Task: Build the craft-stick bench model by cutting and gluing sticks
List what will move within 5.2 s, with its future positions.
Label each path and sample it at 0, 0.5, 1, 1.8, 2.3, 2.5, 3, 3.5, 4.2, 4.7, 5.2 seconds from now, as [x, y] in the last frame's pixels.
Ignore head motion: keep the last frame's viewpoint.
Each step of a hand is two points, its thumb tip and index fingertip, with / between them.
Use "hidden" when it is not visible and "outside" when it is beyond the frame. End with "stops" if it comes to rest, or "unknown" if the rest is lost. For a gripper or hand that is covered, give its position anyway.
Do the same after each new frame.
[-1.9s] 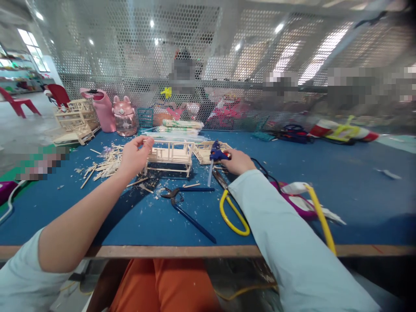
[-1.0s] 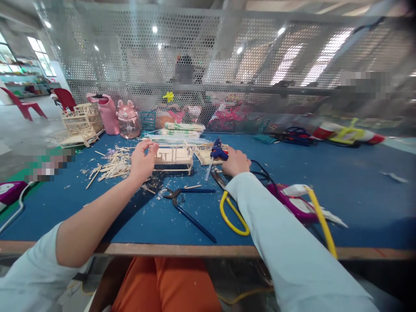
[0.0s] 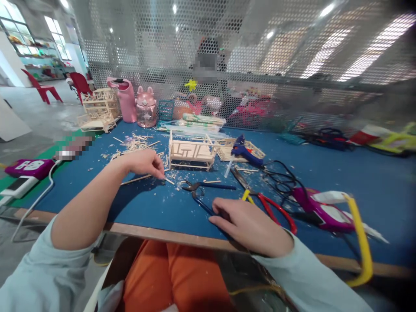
blue-handled cutting pliers: [203, 192] [203, 192] [203, 192] [203, 192] [203, 192] [203, 192] [203, 192] [203, 192] [234, 178] [226, 172] [231, 173]
short wooden stick: hidden hidden hidden hidden hidden hidden [145, 132] [194, 164] [186, 152] [211, 184] [196, 161]
left hand: [161, 176]/[161, 176] [153, 159]/[152, 164] [146, 152]/[147, 151] [165, 159]/[165, 160] [159, 160]/[159, 160] [153, 153]/[154, 155] [142, 133]/[140, 139] [195, 168]/[195, 171] [189, 155]/[189, 162] [214, 184]/[198, 195] [201, 163]/[200, 167]
right hand: [211, 216]/[221, 221] [212, 210]/[218, 214] [211, 204]/[219, 210] [215, 170]/[215, 173] [204, 163]/[207, 167] [204, 163]/[206, 168] [210, 160]/[213, 164] [245, 197]/[255, 201] [236, 189]/[238, 196] [217, 204]/[211, 174] [234, 195]/[216, 163]

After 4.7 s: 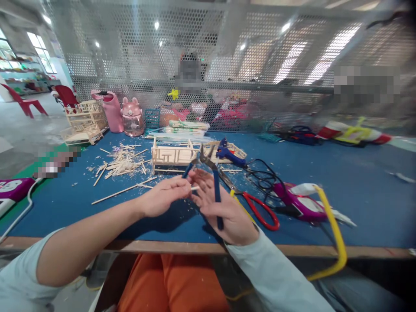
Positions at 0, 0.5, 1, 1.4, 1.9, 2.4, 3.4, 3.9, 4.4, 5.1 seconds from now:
blue-handled cutting pliers: [207, 175] [213, 175] [203, 182] [201, 183] [196, 184] [192, 191] [196, 199] stops
short wooden stick: [194, 188] [180, 167] [183, 173] [186, 177] [181, 176] [167, 160] [191, 156] stops
left hand: [196, 188]/[183, 200] [184, 168]/[185, 172] [190, 174]/[186, 178] [190, 176]/[186, 186] [183, 175]/[179, 190] [170, 163]/[170, 167] [169, 144]/[178, 120] [180, 157]/[193, 136] stops
right hand: [200, 207]/[194, 178] [218, 196]/[200, 167] [211, 197]/[193, 174] [207, 195]/[195, 177] [203, 195]/[195, 181] [190, 201]/[195, 187] [193, 155]/[192, 159] [192, 154]/[191, 159] [209, 152]/[206, 148] [197, 158]/[195, 157]

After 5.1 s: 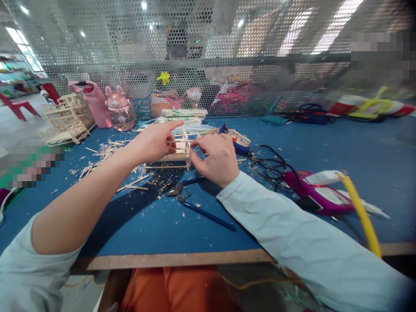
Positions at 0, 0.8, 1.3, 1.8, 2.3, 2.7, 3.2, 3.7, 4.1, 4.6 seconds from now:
short wooden stick: [183, 147] [180, 147] [177, 141] [177, 145] [180, 144] stops
thin wooden stick: hidden hidden hidden hidden hidden hidden hidden [174, 177] [182, 160] [180, 163]
left hand: [173, 151]/[185, 124] [173, 154]/[185, 125] [168, 140]/[178, 130] [171, 141]/[180, 131] [174, 145]/[182, 128] [177, 145]/[184, 127] [178, 145]/[184, 127] [179, 144]/[185, 126] [179, 144]/[185, 127] [177, 147]/[185, 128]
right hand: [192, 149]/[189, 148] [186, 145]/[187, 148] [185, 150]/[183, 151] [180, 158]/[183, 159] [176, 156]/[178, 160] [178, 155]/[178, 161] [179, 155]/[178, 160] [175, 177]/[183, 185] [182, 161]/[181, 171] [179, 165]/[182, 173]

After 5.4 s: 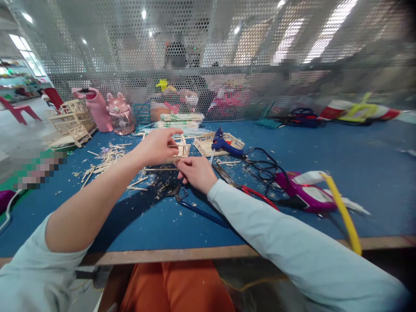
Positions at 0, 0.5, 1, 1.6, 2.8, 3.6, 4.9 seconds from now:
blue-handled cutting pliers: [190, 202] [190, 202] [190, 202] [197, 163] [187, 197] [184, 187] [180, 195]
short wooden stick: [180, 148] [159, 157] [173, 179] [168, 172] [169, 163] [166, 166] [168, 172]
thin wooden stick: [177, 159] [182, 185] hidden hidden hidden hidden hidden
left hand: [175, 151]/[183, 133] [175, 155]/[179, 155] [179, 183]/[179, 192] [169, 170]/[168, 177] [165, 164]/[160, 163] [167, 167]/[161, 167] [166, 173]/[174, 177]
right hand: [175, 162]/[178, 174] [189, 188]/[191, 194] [194, 208]/[204, 204] [204, 177]/[213, 187] [192, 238]/[177, 187] [181, 213]/[171, 190] [171, 212]/[179, 178]

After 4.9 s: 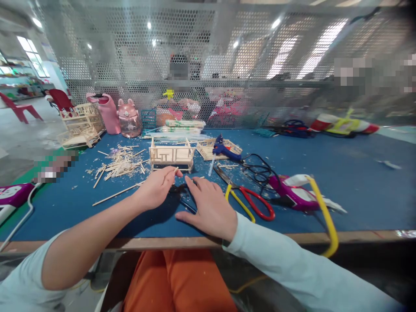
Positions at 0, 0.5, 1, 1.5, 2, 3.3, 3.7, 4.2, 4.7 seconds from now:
blue-handled cutting pliers: [185, 193] [189, 199] [189, 199] [189, 199] [189, 199] [189, 199] [216, 164] [234, 190] [210, 180]
short wooden stick: [177, 171] [182, 169] [183, 154] [186, 149] [187, 150] [196, 194] [200, 195] [206, 208] [191, 179]
left hand: [176, 172]/[182, 176] [178, 168]/[183, 152] [174, 153]/[188, 132] [178, 154]/[189, 135] [179, 154]/[188, 133] [193, 198]/[197, 201] [199, 199]/[201, 202] [209, 213]/[207, 221] [194, 177]/[191, 179]
right hand: [178, 207]/[186, 178] [189, 163]/[188, 167] [190, 153]/[190, 157] [202, 153]/[198, 146] [199, 153]/[196, 150] [194, 204]/[196, 206] [230, 179]/[232, 189] [214, 223]/[209, 178] [224, 199]/[206, 172]

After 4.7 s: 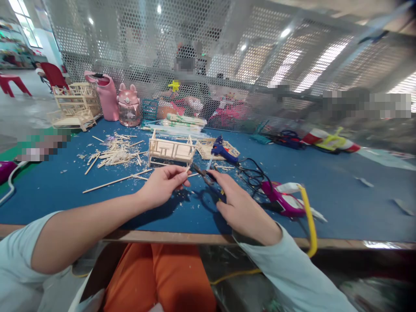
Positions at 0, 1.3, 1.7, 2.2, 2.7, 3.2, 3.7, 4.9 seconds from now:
blue-handled cutting pliers: [208, 179] [199, 185] [186, 189] [189, 194] stops
short wooden stick: [191, 175] [186, 178] [178, 166] [183, 168] [180, 154] [186, 151] stops
left hand: [195, 173]/[190, 175] [192, 174]/[181, 196] [181, 169]/[181, 181] [183, 172]/[183, 143] [178, 140]/[186, 123] [185, 149]/[193, 129] [185, 147]/[195, 128] [187, 150]/[194, 130]
right hand: [220, 198]/[206, 170] [206, 198]/[195, 178] [178, 198]/[187, 176] [184, 166]/[180, 170] [183, 158]/[183, 156] [184, 155]/[182, 158] [191, 163]/[190, 163] [186, 153]/[183, 151]

